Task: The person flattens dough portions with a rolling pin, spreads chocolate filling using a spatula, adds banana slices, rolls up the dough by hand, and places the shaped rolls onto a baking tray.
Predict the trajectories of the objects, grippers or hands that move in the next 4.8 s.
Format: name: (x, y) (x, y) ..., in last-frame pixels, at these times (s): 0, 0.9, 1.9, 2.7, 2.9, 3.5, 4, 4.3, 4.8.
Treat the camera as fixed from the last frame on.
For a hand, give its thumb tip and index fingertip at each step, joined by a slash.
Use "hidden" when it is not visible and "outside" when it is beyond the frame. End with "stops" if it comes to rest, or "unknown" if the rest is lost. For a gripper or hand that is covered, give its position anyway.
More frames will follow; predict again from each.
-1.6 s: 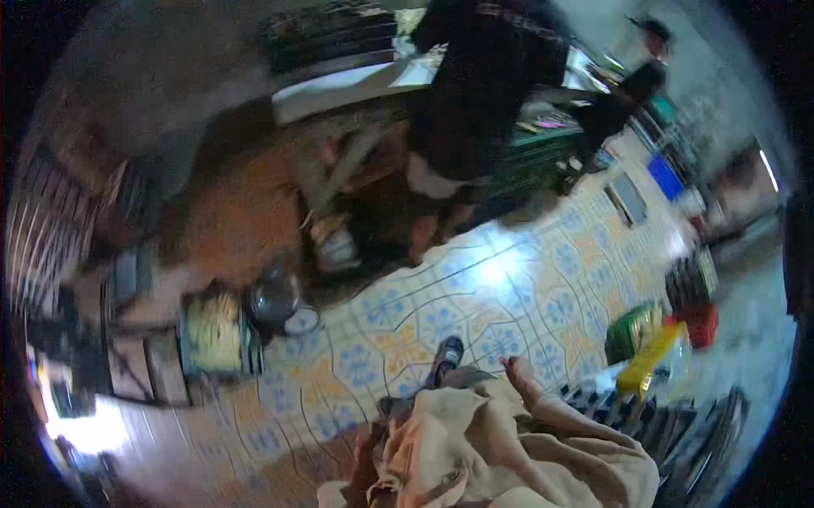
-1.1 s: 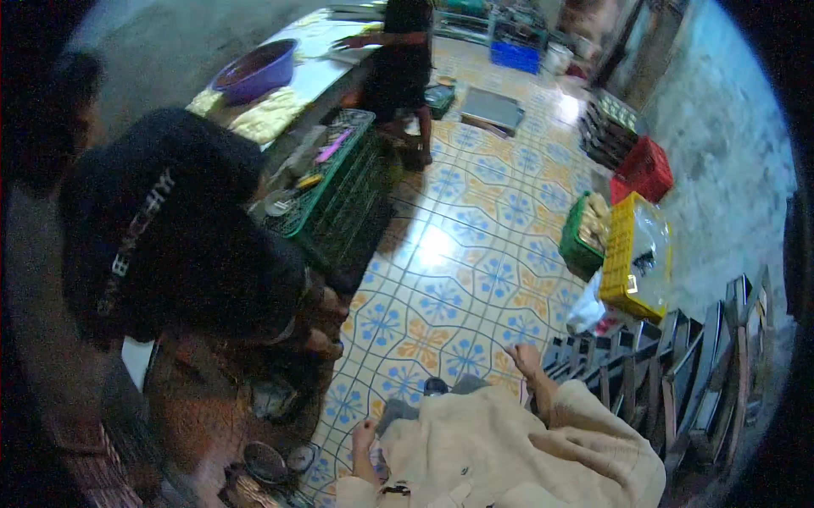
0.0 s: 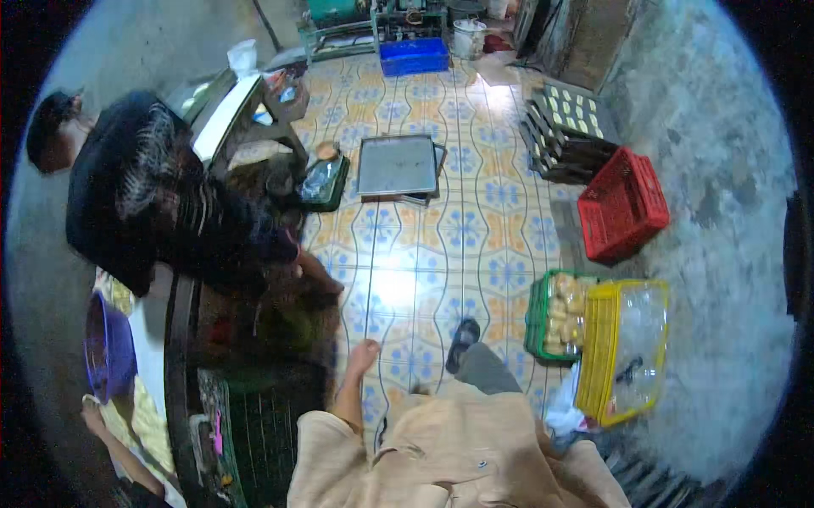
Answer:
left hand: (382, 347)/(374, 346) (433, 206)/(431, 216) (429, 124)/(432, 135) (367, 98)/(375, 105) (341, 98)/(343, 102) (234, 106)/(235, 114) (182, 116)/(182, 120) (159, 130)/(158, 132) (153, 147)/(151, 150)
right hand: (522, 405)/(526, 413) (530, 174)/(540, 176) (448, 71)/(453, 70) (368, 60)/(372, 59) (318, 67)/(322, 67) (260, 91)/(263, 90) (229, 124)/(230, 123) (180, 140)/(182, 141) (157, 149)/(160, 148)

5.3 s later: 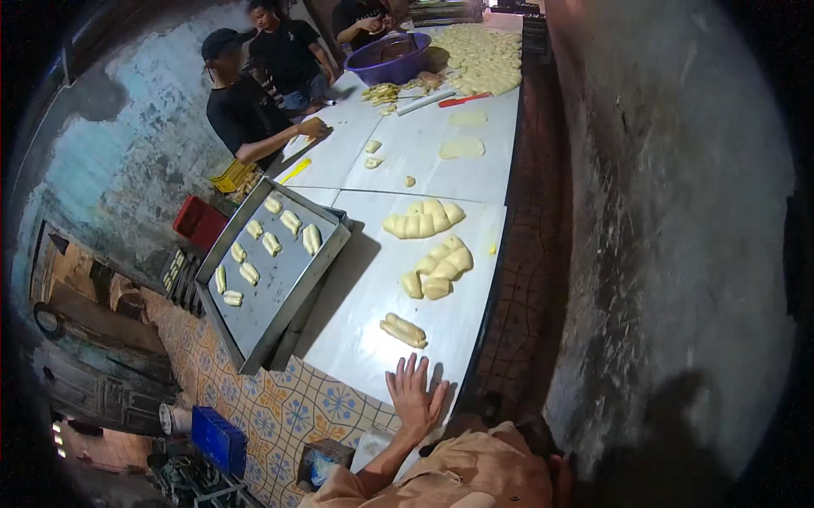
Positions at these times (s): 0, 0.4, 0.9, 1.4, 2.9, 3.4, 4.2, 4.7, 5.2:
red spatula: (462, 100) (462, 100) (462, 100) (462, 100) (462, 109) (440, 71) (401, 73) (407, 68) (409, 59)
left hand: (444, 382)/(423, 358) (434, 383)/(404, 369) (393, 412)/(365, 423) (391, 404)/(368, 432) (493, 185)/(470, 191) (483, 189)/(470, 214) (487, 193)/(477, 217) (486, 193)/(476, 218) (482, 195)/(471, 213)
right hand: (561, 443)/(553, 443) (577, 309)/(575, 310) (545, 224)/(546, 227) (519, 144)/(522, 148) (477, 117)/(473, 109) (455, 75)/(447, 75) (404, 71)/(400, 74) (407, 67)/(406, 72) (411, 57)/(410, 63)

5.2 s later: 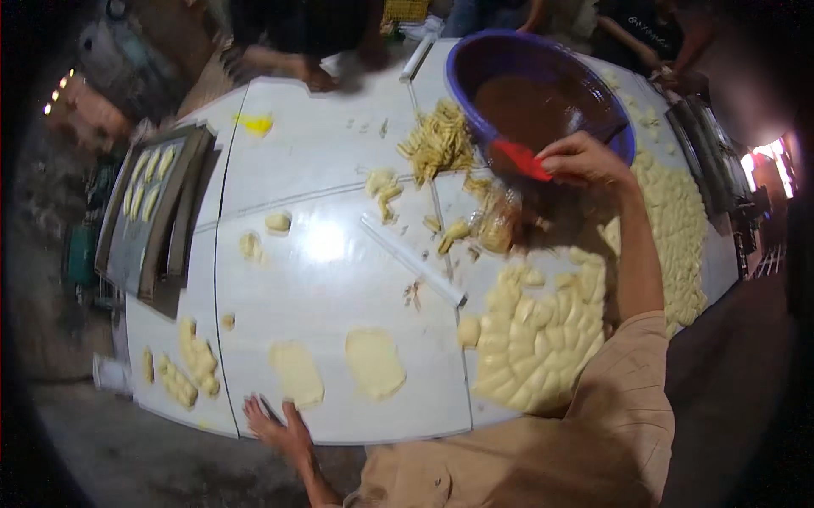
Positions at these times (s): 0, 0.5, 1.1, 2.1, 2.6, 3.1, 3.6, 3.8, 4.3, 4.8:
red spatula: (529, 164) (404, 364) (404, 357) (416, 357) (540, 135) (524, 153) (540, 158) (541, 151) (471, 225) (322, 370)
left hand: (285, 399)/(252, 394) (292, 397)/(262, 391) (294, 396)/(269, 388) (302, 401)/(265, 392) (308, 401)/(263, 400) (300, 407)/(268, 404) (297, 405)/(267, 402) (298, 405)/(267, 401) (312, 399)/(269, 393) (320, 400)/(279, 391)
right hand: (541, 164)/(536, 163) (428, 354)/(425, 342) (430, 358)/(428, 348) (433, 357)/(434, 344) (552, 146)/(549, 146) (535, 153)/(536, 147) (548, 155)/(547, 158) (550, 150)/(548, 152) (479, 227)/(471, 221) (339, 370)/(333, 362)

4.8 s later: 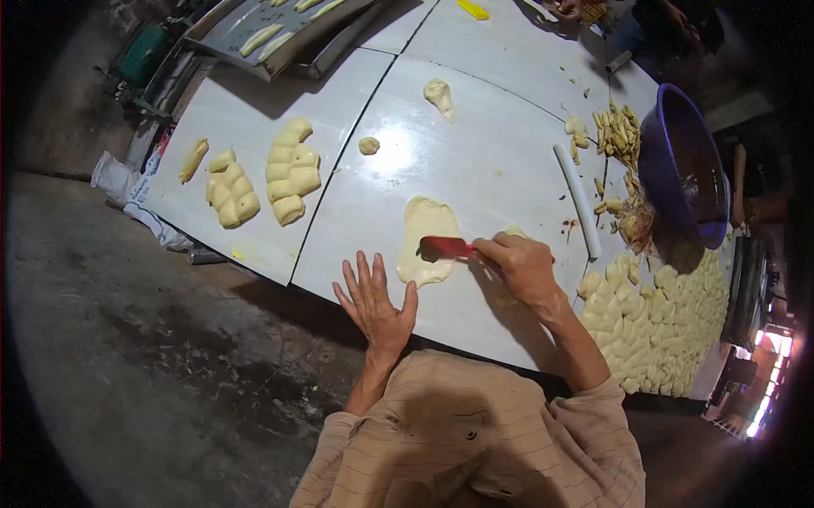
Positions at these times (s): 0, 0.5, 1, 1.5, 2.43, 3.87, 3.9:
red spatula: (458, 249) (454, 253) (465, 258) (475, 259) (695, 232) (652, 282) (652, 282)
left hand: (410, 282)/(376, 252) (429, 289)/(403, 252) (446, 298)/(426, 253) (438, 309)/(428, 269) (404, 298)/(402, 273) (448, 305)/(437, 279) (448, 305)/(437, 279)
right hand: (480, 257)/(479, 247) (475, 264)/(475, 251) (485, 267)/(485, 259) (490, 270)/(490, 262) (696, 254)/(699, 246) (622, 163)/(627, 156) (621, 162)/(626, 157)

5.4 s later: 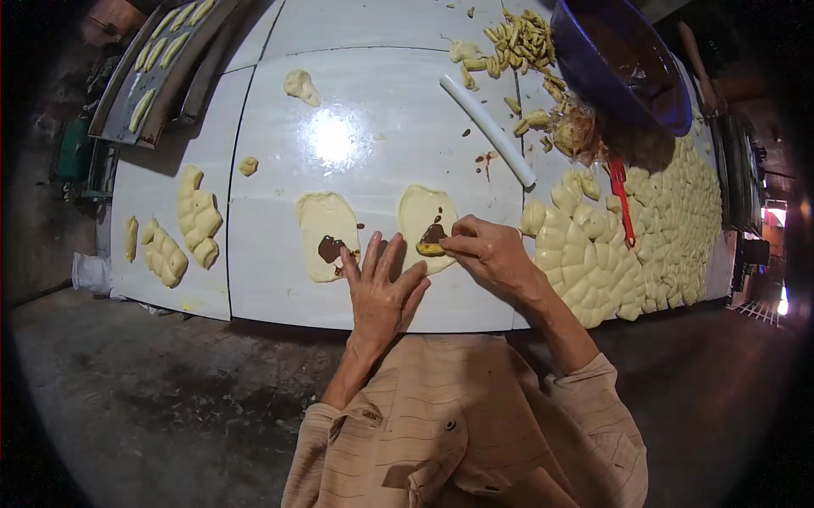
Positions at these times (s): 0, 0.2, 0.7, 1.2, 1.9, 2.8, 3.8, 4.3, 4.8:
flattened dough piece: (427, 226) (427, 226) (429, 222) (428, 222) (426, 218) (426, 216) (430, 209) (428, 206) (427, 201)
left hand: (424, 280)/(419, 265) (426, 277)/(422, 267) (401, 243)/(400, 237) (417, 252)/(416, 234) (415, 239)/(412, 229) (424, 238)/(412, 227) (424, 239)/(406, 180) (408, 231)/(412, 209) (402, 216)/(404, 197)
right hand: (456, 250)/(447, 239) (453, 255)/(448, 239) (465, 242)/(465, 235) (457, 245)/(450, 229) (454, 237)/(455, 225) (450, 232)/(456, 224) (444, 232)/(438, 180) (452, 231)/(450, 202) (453, 212)/(452, 194)

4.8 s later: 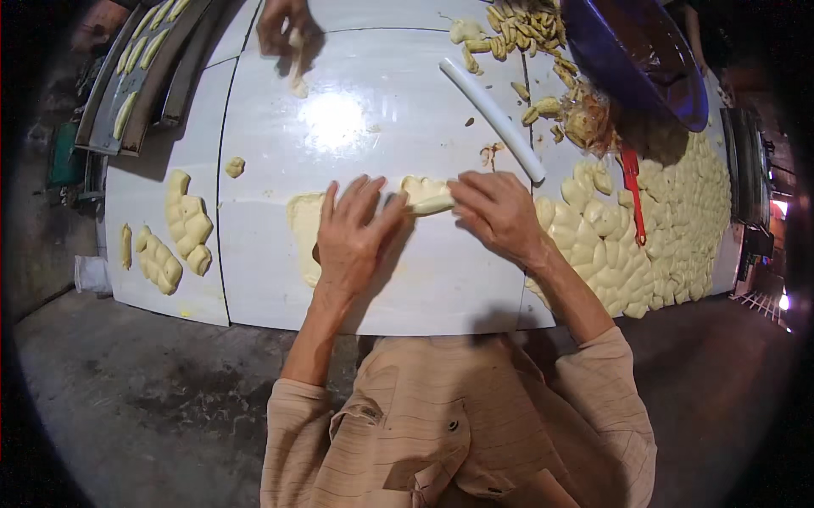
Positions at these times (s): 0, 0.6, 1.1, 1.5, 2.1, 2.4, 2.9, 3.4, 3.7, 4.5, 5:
flattened dough piece: (427, 197) (426, 187) (423, 185) (434, 196) (442, 239) stops
banana slice: hidden hidden hidden hidden hidden hidden (617, 148) (615, 142) (604, 135) (330, 259) (336, 259)
left hand: (401, 213)/(402, 192) (402, 195)/(403, 176) (404, 191)/(398, 167) (405, 205)/(400, 189) (383, 262)/(376, 231) (369, 265)/(359, 237) (347, 283)/(336, 259) (331, 299)/(321, 277) (315, 305)/(303, 288) (320, 290)/(314, 273) (318, 275)/(313, 266)
right hand: (456, 207)/(455, 188) (448, 194)/(443, 168) (442, 188)/(440, 168) (457, 195)/(454, 185) (606, 168)/(611, 159) (612, 157)/(614, 149) (631, 150)/(625, 152) (618, 147)/(619, 140) (606, 143)/(602, 138) (346, 265)/(341, 251) (357, 265)/(359, 256)

